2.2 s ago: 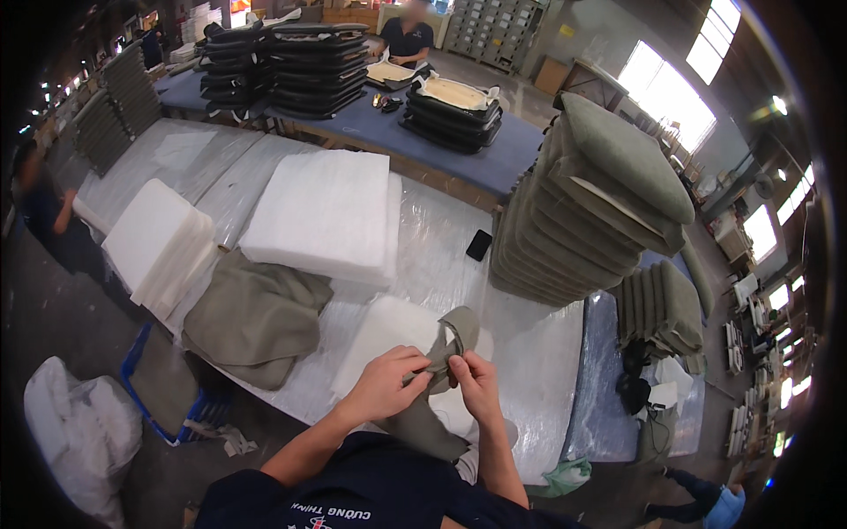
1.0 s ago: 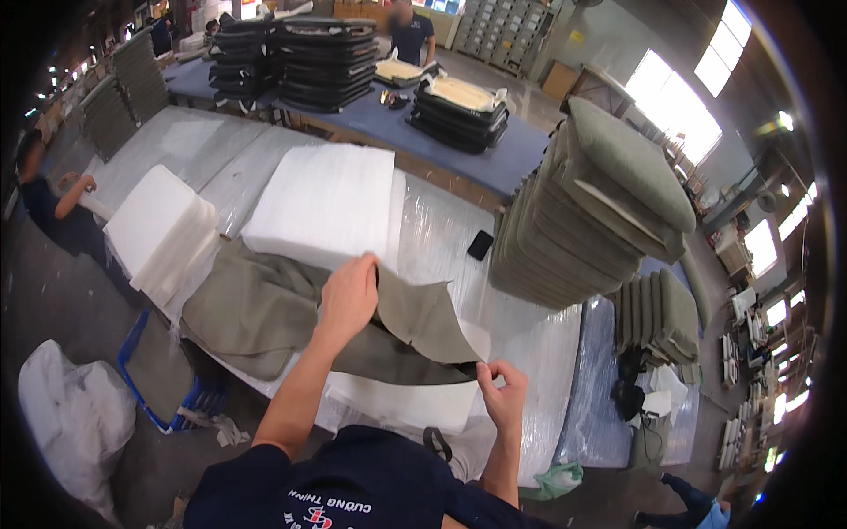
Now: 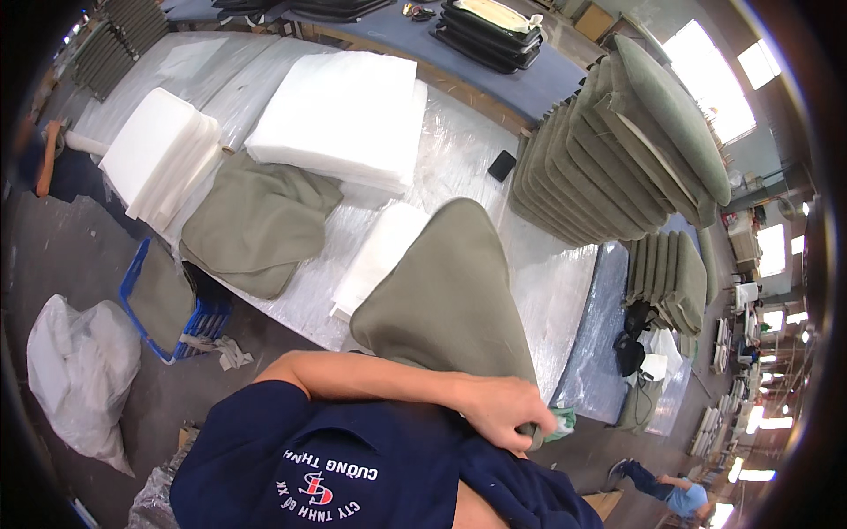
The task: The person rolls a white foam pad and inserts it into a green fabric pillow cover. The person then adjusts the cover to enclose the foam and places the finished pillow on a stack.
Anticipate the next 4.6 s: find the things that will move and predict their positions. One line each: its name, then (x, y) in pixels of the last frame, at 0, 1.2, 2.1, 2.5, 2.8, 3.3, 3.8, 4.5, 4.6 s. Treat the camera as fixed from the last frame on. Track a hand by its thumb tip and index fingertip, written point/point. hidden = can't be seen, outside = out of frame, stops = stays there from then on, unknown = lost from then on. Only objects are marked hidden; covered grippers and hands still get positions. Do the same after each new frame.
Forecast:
green fabric pillow cover: (447, 307) (460, 326) (502, 286) (494, 274) (473, 262) (439, 293) (467, 276) (414, 269) (412, 269)
left hand: (525, 437)/(527, 431) (469, 305)/(486, 278) (448, 325)/(447, 305) (460, 292)/(468, 298) (432, 277)/(431, 264) (417, 290)/(417, 283) (388, 274)/(425, 273) (445, 321)/(447, 291) (439, 312)/(436, 305)
right hand: (450, 335)/(452, 322) (441, 320)/(443, 304) (552, 304)/(544, 292) (517, 341)/(529, 286) (518, 345)/(537, 288) (465, 356)/(474, 287) (514, 290)/(552, 275) (450, 310)/(456, 296) (438, 319)/(447, 306)

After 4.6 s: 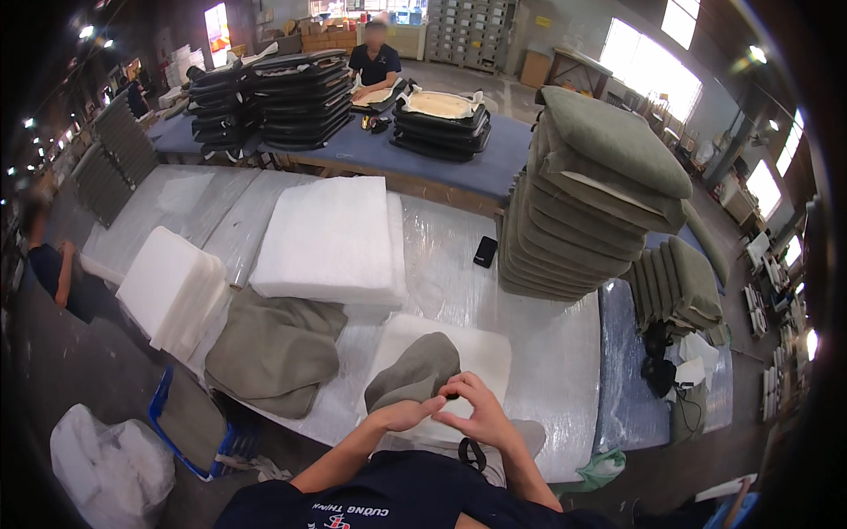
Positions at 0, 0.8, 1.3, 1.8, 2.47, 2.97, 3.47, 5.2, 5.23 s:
green fabric pillow cover: (413, 373) (477, 387) (500, 394) (504, 377) (434, 383) (435, 368) (435, 271) (445, 414) (442, 413)
left hand: (445, 404)/(445, 398) (426, 397)/(431, 393) (426, 448)/(436, 436) (449, 401)/(464, 402) (346, 378)/(351, 373) (358, 345)/(344, 341) (336, 325)/(345, 302) (356, 390)/(385, 389) (347, 385)/(376, 382)
right hand: (442, 410)/(447, 397) (552, 366)/(554, 370) (614, 357)/(614, 346) (547, 387)/(543, 370) (524, 395)/(528, 393) (518, 381)/(531, 375) (566, 323)/(575, 320) (541, 397)/(529, 392) (535, 397)/(522, 392)

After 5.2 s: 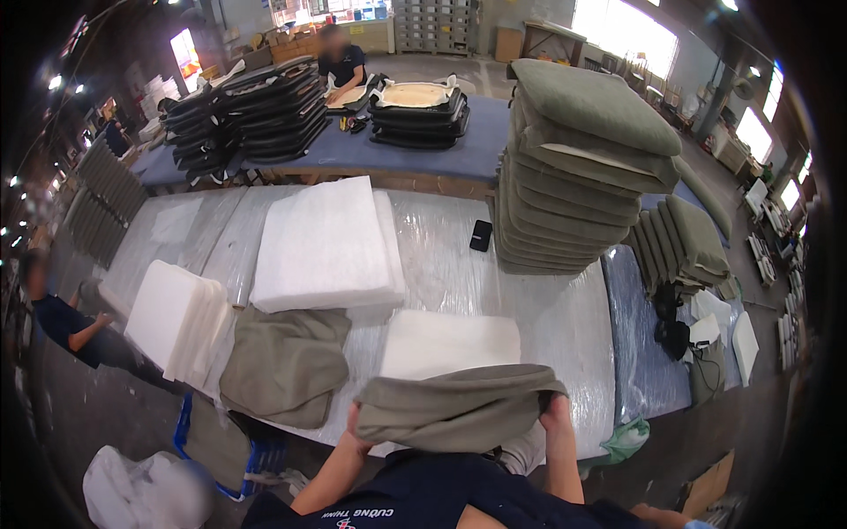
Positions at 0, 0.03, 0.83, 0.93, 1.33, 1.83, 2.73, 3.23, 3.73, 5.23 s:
green fabric pillow cover: (457, 407) (454, 406) (445, 383) (451, 377) (451, 407) (453, 406) (464, 387) (449, 387) (462, 397) (454, 374)
left hand: (365, 394)/(393, 390) (355, 390)/(383, 384) (321, 354)/(350, 349) (311, 359)/(342, 354) (364, 400)/(374, 406) (421, 415)/(406, 408) (394, 376)/(387, 371) (368, 356)/(365, 355) (424, 409)/(410, 396) (370, 334)/(370, 326)
right hand: (553, 379)/(541, 374) (548, 379)/(534, 375) (552, 378)/(532, 363) (570, 378)/(550, 362) (531, 398)/(516, 397) (502, 406)/(515, 405) (551, 383)/(550, 380) (542, 365)/(541, 362) (523, 382)/(526, 376) (544, 356)/(546, 360)

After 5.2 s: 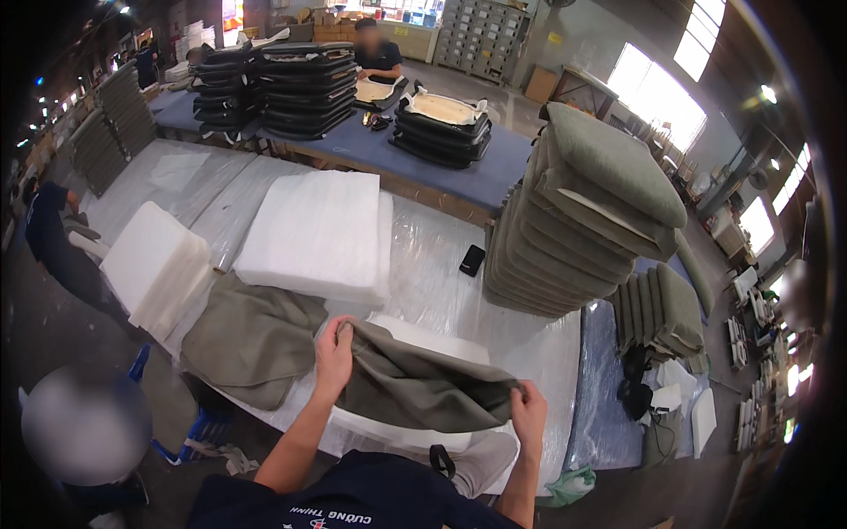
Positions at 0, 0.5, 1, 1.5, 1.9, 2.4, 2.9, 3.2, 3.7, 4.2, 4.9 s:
green fabric pillow cover: (423, 387) (418, 371) (409, 375) (435, 379) (430, 388) (436, 371) (427, 385) (421, 357) (426, 401) (449, 370) (399, 415)
left hand: (350, 330)/(351, 322) (317, 340)/(320, 319) (323, 339)/(320, 334) (382, 385)/(368, 368) (355, 353)/(341, 352) (360, 354)/(349, 352) (331, 346)/(319, 343) (323, 339)/(311, 335) (315, 362)/(315, 359) (330, 372)/(344, 379) (214, 455)/(236, 422)
right hand: (513, 388)/(514, 392) (522, 393)/(523, 399) (513, 404)/(514, 404) (495, 401)/(508, 396) (532, 398)/(541, 397) (517, 389)/(524, 388) (540, 394)/(546, 386) (543, 390)/(545, 379) (569, 399)/(568, 399) (590, 386)/(580, 386) (552, 408)/(559, 398)

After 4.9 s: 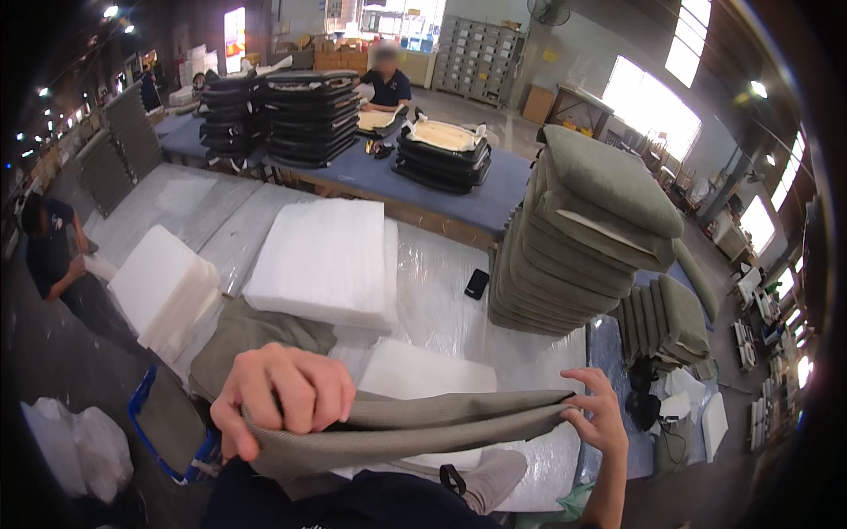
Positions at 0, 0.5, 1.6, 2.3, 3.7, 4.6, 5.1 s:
green fabric pillow cover: (417, 426) (471, 435) (427, 393) (424, 389) (438, 404) (430, 420) (428, 426)
white foam pad: (426, 386) (426, 386) (426, 386) (425, 415) (457, 369) (437, 379) (430, 380)
left hand: (245, 460)/(265, 430) (270, 401)/(292, 399) (387, 346)/(389, 349) (393, 342)/(380, 349) (359, 373)/(357, 361) (356, 391)/(351, 378) (357, 407)/(356, 403)
right hand: (560, 419)/(567, 409) (670, 433)/(643, 442) (484, 381)/(481, 384) (484, 382)/(488, 388) (525, 403)/(549, 395) (514, 390)/(513, 387) (508, 386)/(510, 385)

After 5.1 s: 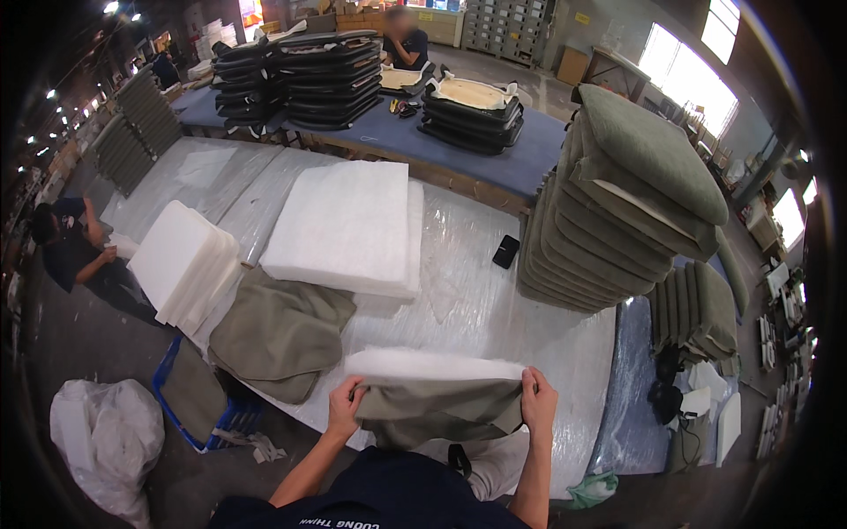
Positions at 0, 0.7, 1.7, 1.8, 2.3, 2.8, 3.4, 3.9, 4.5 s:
green fabric pillow cover: (439, 410) (440, 405) (419, 414) (424, 413) (424, 413) (452, 411) (447, 413) (458, 419) (462, 418)
white foam pad: (437, 370) (450, 379) (430, 376) (440, 381) (439, 383) (502, 392) (516, 401) (525, 404) (533, 412)
left hand: (366, 387)/(366, 382) (367, 358)/(365, 359) (356, 364)/(354, 363) (361, 370)/(355, 370) (351, 367)/(353, 374) (438, 414)/(452, 380) (484, 411)/(514, 401) (517, 391)/(523, 388) (525, 398)/(514, 392)
right hand: (527, 372)/(530, 370) (534, 388)/(531, 385) (521, 391)/(521, 394) (520, 394)/(520, 397) (516, 397)/(517, 393) (513, 399)/(520, 394) (492, 441)/(503, 426) (501, 439)/(512, 431) (535, 428)/(523, 430)

